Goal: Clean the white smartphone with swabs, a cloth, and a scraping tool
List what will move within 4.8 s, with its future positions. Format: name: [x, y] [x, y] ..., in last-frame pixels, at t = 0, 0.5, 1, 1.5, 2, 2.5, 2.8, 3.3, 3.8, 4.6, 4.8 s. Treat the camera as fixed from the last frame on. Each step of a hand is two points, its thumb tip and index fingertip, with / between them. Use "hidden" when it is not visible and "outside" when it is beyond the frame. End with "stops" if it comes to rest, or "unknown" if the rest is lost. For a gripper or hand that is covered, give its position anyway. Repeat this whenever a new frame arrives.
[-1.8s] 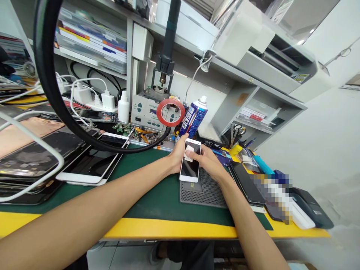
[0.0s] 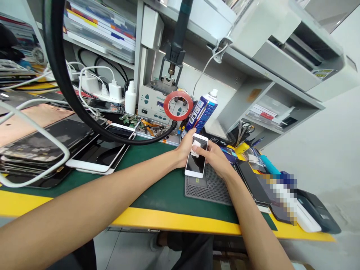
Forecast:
small white cleaning cloth: [195, 148] [195, 148] [195, 148] [195, 148] [195, 148] [195, 148] [196, 148] [196, 148] [195, 148] [202, 145] [207, 141]
right hand: [194, 147]/[194, 142] [194, 147]/[193, 142] [195, 147]/[193, 143] [194, 147]/[193, 143] [194, 146]/[194, 143] [194, 147]/[194, 143] [194, 147]/[194, 144] [194, 147]/[193, 143] [195, 146]/[194, 142] [201, 143]/[200, 143] [207, 138]/[206, 143]

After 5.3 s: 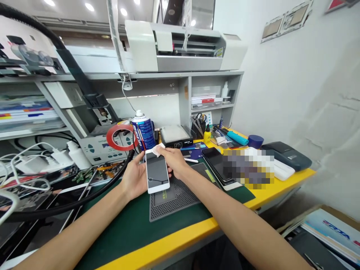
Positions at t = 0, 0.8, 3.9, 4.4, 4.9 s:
white smartphone: [157, 170] [150, 170] [169, 157] [168, 159] [162, 159]
small white cleaning cloth: [158, 150] [149, 161] [167, 150] [166, 151] [157, 152]
left hand: [148, 153]/[164, 156] [144, 158]/[159, 164] [126, 216]/[138, 202] [142, 193]/[148, 181] unknown
right hand: [156, 146]/[159, 156] [147, 162]/[150, 160] [165, 149]/[166, 150] [163, 150]/[163, 151] [154, 154]/[156, 151]

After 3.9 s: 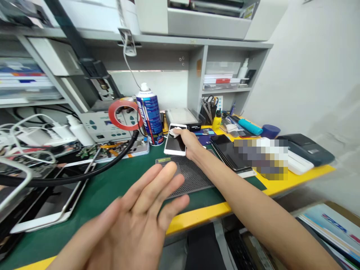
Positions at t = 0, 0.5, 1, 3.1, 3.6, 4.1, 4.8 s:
white smartphone: [175, 140] [175, 142] [170, 141] [155, 155] [154, 155] [158, 157] [157, 156]
small white cleaning cloth: [174, 132] [174, 133] [163, 133] [158, 136] [153, 143] [163, 132] [168, 131]
left hand: [132, 195]/[144, 183] [150, 175]/[155, 162] unknown
right hand: [172, 131]/[172, 132] [170, 132]/[170, 133] [161, 135]/[163, 132] [155, 132]/[159, 148] [147, 141]/[153, 148] [158, 131]/[159, 142] [167, 127]/[161, 141]

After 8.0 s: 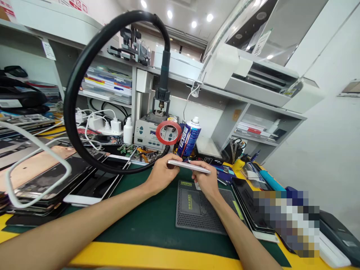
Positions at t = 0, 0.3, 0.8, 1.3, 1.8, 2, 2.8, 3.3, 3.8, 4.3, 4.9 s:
left hand: [180, 166]/[183, 162] [175, 174]/[187, 167] [172, 175]/[185, 170] [173, 174]/[185, 169] [172, 175]/[187, 169] [173, 176]/[187, 169] [181, 172]/[177, 177] [179, 161]/[181, 166] [175, 161]/[175, 164] [177, 159]/[181, 167] [185, 169]/[183, 165]
right hand: [193, 169]/[190, 163] [199, 176]/[190, 165] [196, 179]/[186, 172] [196, 176]/[187, 173] [198, 177]/[190, 174] [199, 177]/[190, 174] [193, 171]/[201, 179] [197, 160]/[200, 179] [203, 169]/[195, 156] [186, 172]/[183, 165] [190, 172]/[186, 167]

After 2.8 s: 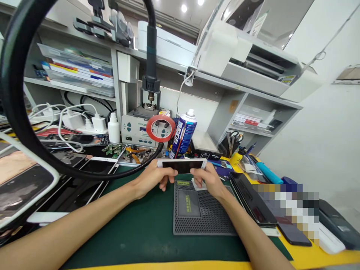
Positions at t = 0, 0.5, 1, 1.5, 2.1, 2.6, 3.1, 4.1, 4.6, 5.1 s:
white smartphone: [182, 165] [182, 167] [179, 165] [182, 168] [185, 167] [183, 170] [182, 170] [182, 171] [180, 169] [185, 173]
left hand: [177, 173]/[173, 178] [174, 161]/[176, 166] [170, 160]/[169, 164] [171, 158]/[177, 167] [181, 170]/[179, 165] [170, 171]/[178, 168] [171, 173]/[179, 166] [165, 176]/[179, 169] [167, 169]/[177, 164] [176, 177]/[183, 169]
right hand: [191, 170]/[200, 179] [194, 158]/[199, 179] [201, 167]/[191, 153] [182, 173]/[179, 164] [187, 172]/[183, 166] [190, 174]/[183, 168] [192, 175]/[183, 170] [192, 176]/[183, 171] [190, 172]/[184, 167] [189, 171]/[183, 164]

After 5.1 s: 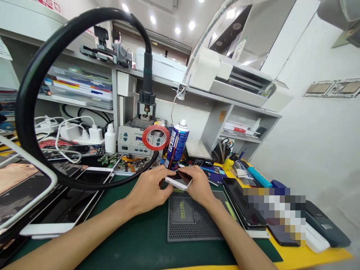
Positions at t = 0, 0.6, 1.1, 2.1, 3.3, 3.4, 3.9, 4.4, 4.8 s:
white smartphone: [179, 179] [182, 187] [181, 192] [180, 191] [179, 182] [179, 182] [182, 186] stops
left hand: [170, 183]/[177, 175] [182, 191]/[184, 182] [187, 200]/[192, 187] [188, 201]/[191, 186] [187, 186]/[180, 184] [186, 186]/[181, 185] [182, 190]/[183, 185] [181, 192]/[184, 186] [179, 189]/[186, 184]
right hand: [183, 178]/[177, 171] [181, 188]/[170, 180] [178, 190]/[170, 182] [178, 190]/[171, 183] [178, 187]/[176, 190] [178, 187]/[177, 191] [176, 186]/[177, 191] [179, 187]/[174, 189] [180, 186]/[175, 189]

